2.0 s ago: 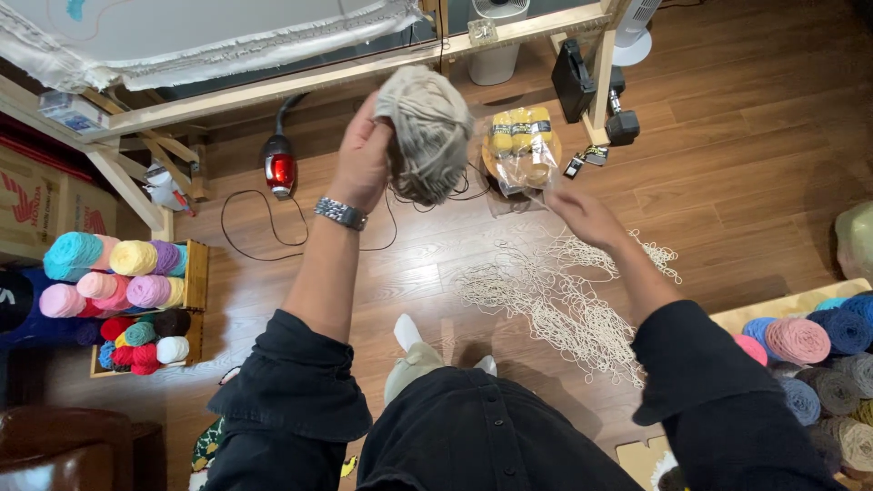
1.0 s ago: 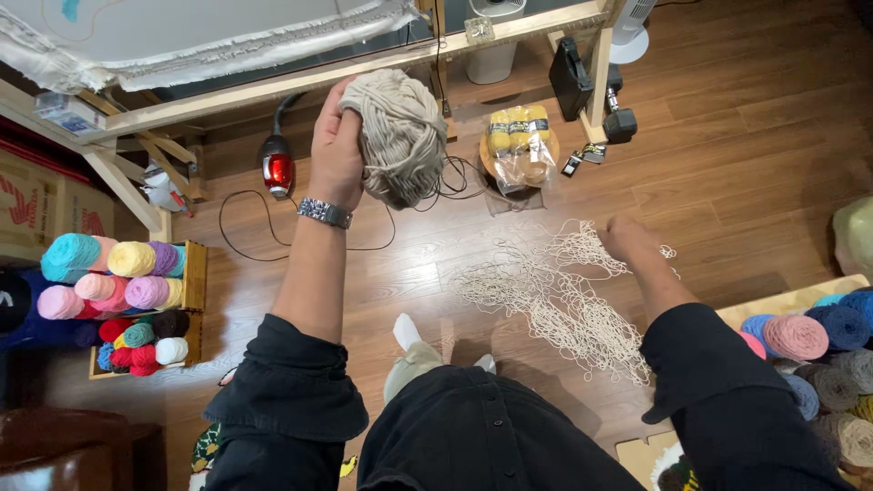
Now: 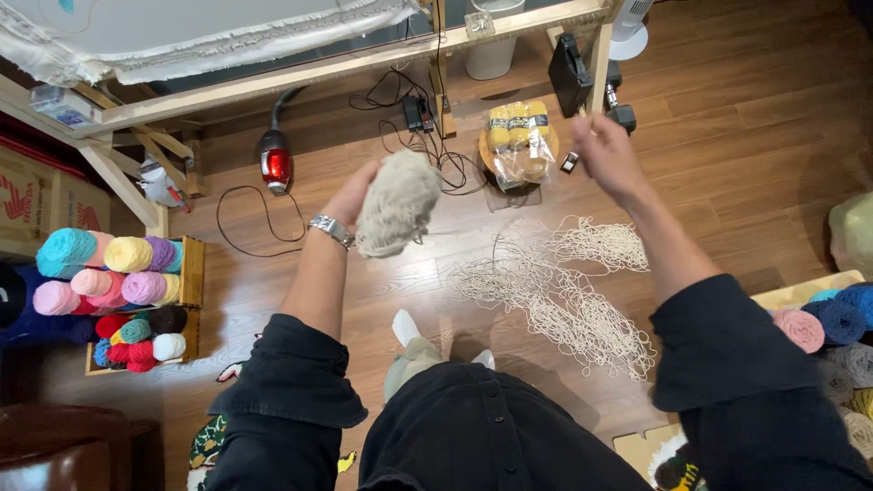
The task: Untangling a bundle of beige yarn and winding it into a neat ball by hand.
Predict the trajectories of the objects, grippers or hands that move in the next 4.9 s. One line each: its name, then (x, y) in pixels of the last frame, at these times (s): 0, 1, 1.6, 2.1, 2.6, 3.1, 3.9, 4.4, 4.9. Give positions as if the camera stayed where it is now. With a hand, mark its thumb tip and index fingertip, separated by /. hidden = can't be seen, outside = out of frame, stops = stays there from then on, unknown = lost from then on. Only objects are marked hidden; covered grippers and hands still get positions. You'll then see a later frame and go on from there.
beige yarn skein: (398, 202) (339, 148) (409, 140) (350, 154) (446, 139) (381, 209) (450, 154) (384, 178) (382, 156)
left hand: (405, 186)/(419, 186) (320, 131)/(326, 116) (383, 114)/(412, 115) (326, 132)/(335, 115) (422, 125)/(428, 111) (387, 180)/(403, 151) (431, 143)/(438, 105) (365, 156)/(379, 140) (366, 134)/(373, 102)
right hand: (572, 120)/(579, 144) (649, 213)/(681, 210) (483, 170)/(495, 181) (693, 194)/(692, 207) (473, 198)/(481, 165) (591, 150)/(586, 151) (505, 176)/(499, 158) (600, 151)/(604, 166) (629, 198)/(631, 194)

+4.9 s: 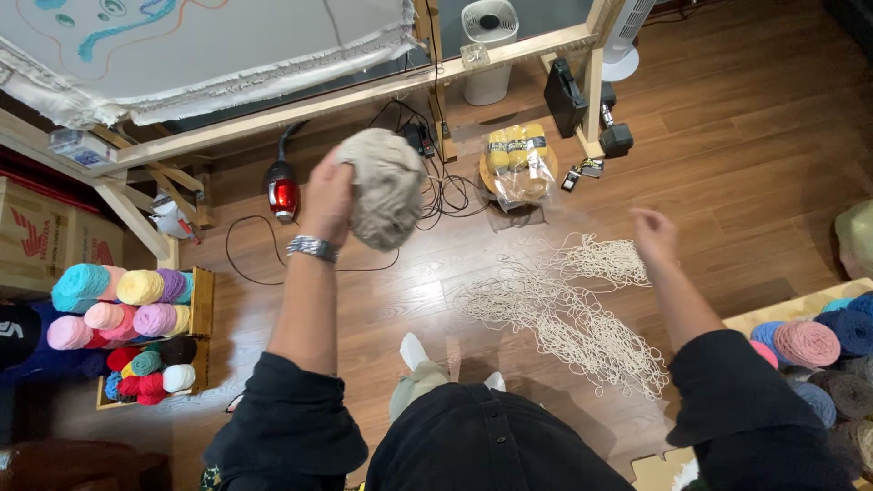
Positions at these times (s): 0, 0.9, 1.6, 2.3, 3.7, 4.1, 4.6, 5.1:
beige yarn skein: (382, 187) (373, 194) (454, 222) (425, 225) (326, 182) (381, 179) (421, 174) (386, 225)
left hand: (366, 168)/(372, 138) (352, 163)/(368, 151) (446, 187)/(456, 167) (410, 213)/(422, 166) (302, 160)/(311, 147) (363, 147)/(368, 135) (400, 143)/(414, 136) (387, 195)/(395, 186)
right hand: (627, 216)/(629, 212) (669, 210)/(663, 235) (487, 175)/(458, 188) (543, 159)/(553, 173) (642, 197)/(640, 206) (572, 208)/(579, 208) (495, 196)/(500, 206) (638, 182)/(639, 200)

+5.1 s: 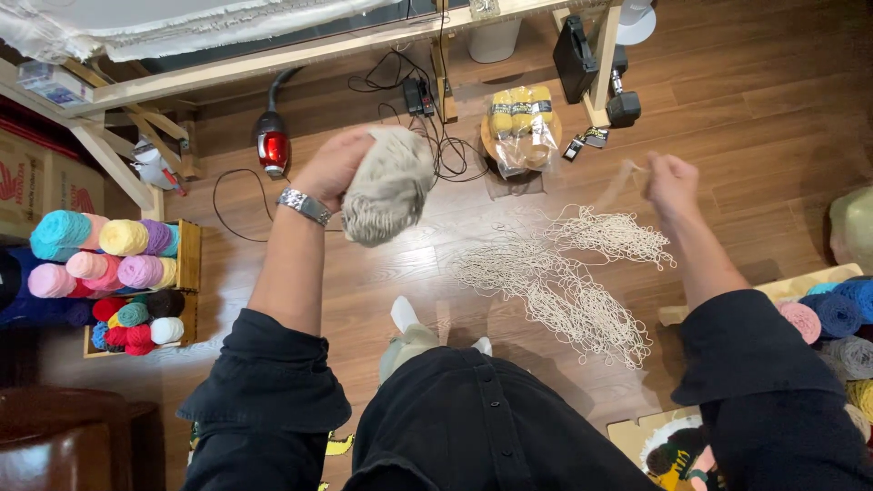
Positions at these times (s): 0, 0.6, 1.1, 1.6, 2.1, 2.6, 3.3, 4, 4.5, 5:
beige yarn skein: (387, 184) (438, 141) (384, 122) (402, 131) (474, 157) (494, 163) (440, 152) (390, 114) (432, 145) (412, 122)
left hand: (389, 150)/(398, 141) (418, 96)/(445, 105) (353, 88)/(359, 72) (371, 106)/(377, 89) (446, 114)/(458, 101) (461, 143)/(464, 144) (425, 153)/(432, 127) (361, 101)/(367, 72) (414, 131)/(409, 103) (382, 97)/(386, 67)
right hand: (650, 153)/(650, 173) (521, 192)/(506, 175) (563, 167)/(556, 181) (615, 195)/(628, 193) (481, 181)/(478, 149) (495, 179)/(502, 139) (583, 138)/(586, 174) (649, 255)/(658, 251) (487, 177)/(488, 205) (547, 202)/(559, 234)

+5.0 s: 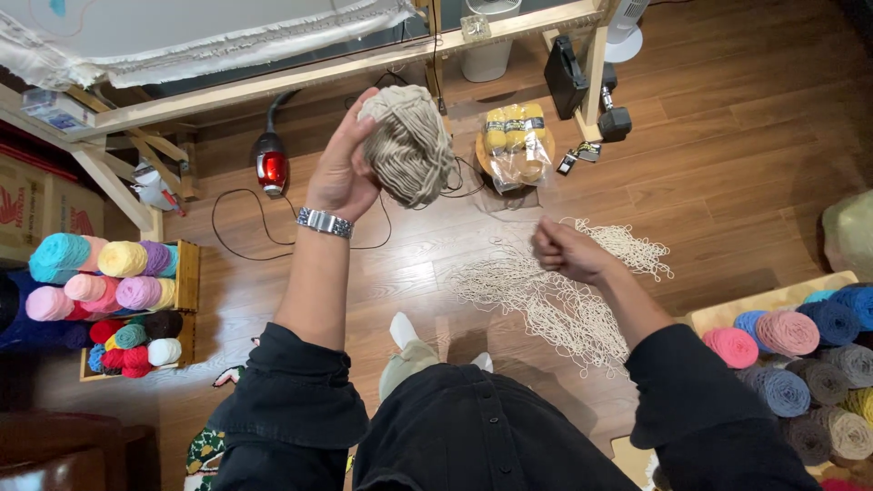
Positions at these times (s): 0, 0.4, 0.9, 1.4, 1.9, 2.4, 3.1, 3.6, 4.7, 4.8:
beige yarn skein: (406, 145) (380, 136) (413, 149) (423, 126) (359, 127) (448, 151) (403, 182) (390, 147) (363, 143) (362, 146)
left hand: (377, 121)/(381, 93) (325, 115)/(334, 87) (374, 134)/(372, 99) (395, 116)/(388, 91) (338, 110)/(318, 79) (427, 126)/(425, 91) (395, 161)/(407, 139) (363, 117)/(369, 105) (320, 110)/(322, 91) (322, 103)/(326, 88)
right hand: (542, 218)/(554, 248) (640, 225)/(626, 243) (567, 211)/(567, 206) (466, 210)/(461, 230) (644, 243)/(645, 258) (492, 151)/(462, 145) (606, 188)/(616, 207) (627, 245)/(628, 241) (630, 261)/(638, 264) (642, 265)/(646, 262)

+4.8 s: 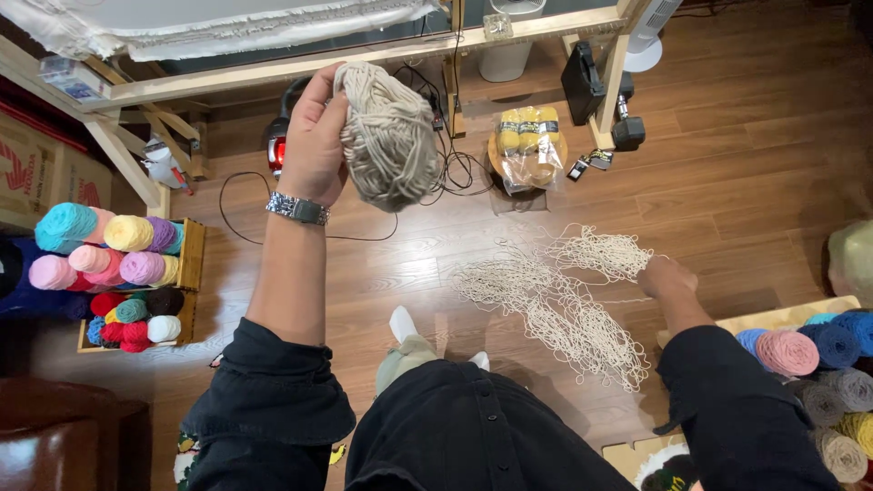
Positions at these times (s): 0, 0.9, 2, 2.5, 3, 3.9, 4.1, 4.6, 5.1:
beige yarn skein: (387, 134) (404, 103) (403, 134) (423, 136) (456, 173) (449, 173) (431, 196) (431, 192) (414, 155)
left hand: (353, 88)/(357, 73) (367, 99)/(363, 82) (380, 117)/(383, 102) (387, 118)/(404, 103) (438, 131)/(455, 120) (431, 173)/(437, 144) (418, 178)/(435, 153) (421, 174)/(433, 164) (389, 129)/(389, 102)
right hand: (650, 274)/(654, 271) (545, 215)/(549, 233) (587, 188)/(590, 210) (630, 222)/(630, 242) (514, 217)/(526, 153) (571, 165)/(562, 181) (609, 173)/(602, 185) (575, 215)/(569, 227) (588, 246)/(592, 259)

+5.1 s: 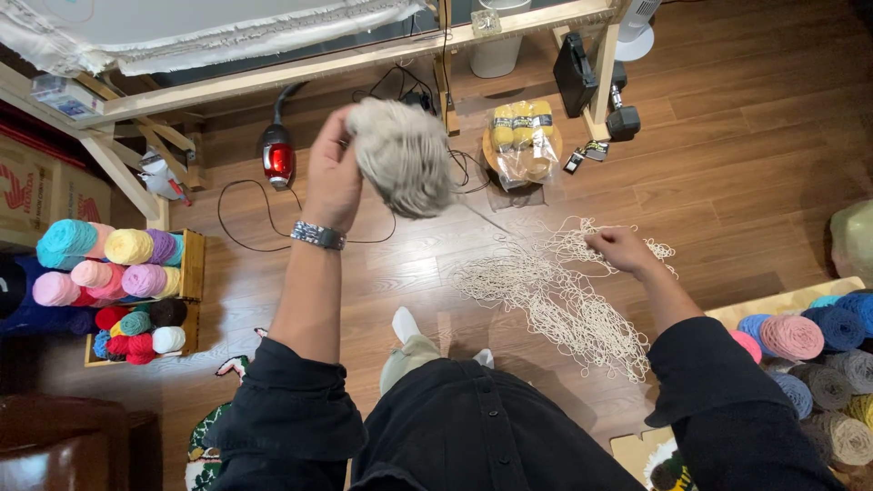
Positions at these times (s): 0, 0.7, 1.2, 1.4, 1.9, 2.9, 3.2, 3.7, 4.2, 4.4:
beige yarn skein: (402, 157) (423, 130) (422, 177) (421, 211) (401, 239) (297, 142) (362, 150) (455, 179) (468, 166) (438, 179)
left hand: (376, 133)/(374, 105) (397, 100)/(398, 78) (394, 158)/(405, 136) (409, 186)/(421, 169) (400, 181)/(421, 178) (260, 128)/(270, 109) (335, 121)/(338, 104) (438, 135)/(445, 126) (461, 185)/(455, 153) (413, 174)/(415, 149)
right hand: (585, 240)/(590, 252) (520, 216)/(532, 172) (511, 174)/(503, 184) (574, 142)/(563, 157) (606, 134)/(604, 150) (674, 269)/(698, 262) (585, 208)/(601, 196) (466, 210)/(460, 178) (472, 195)/(480, 169) (551, 161)/(545, 165)

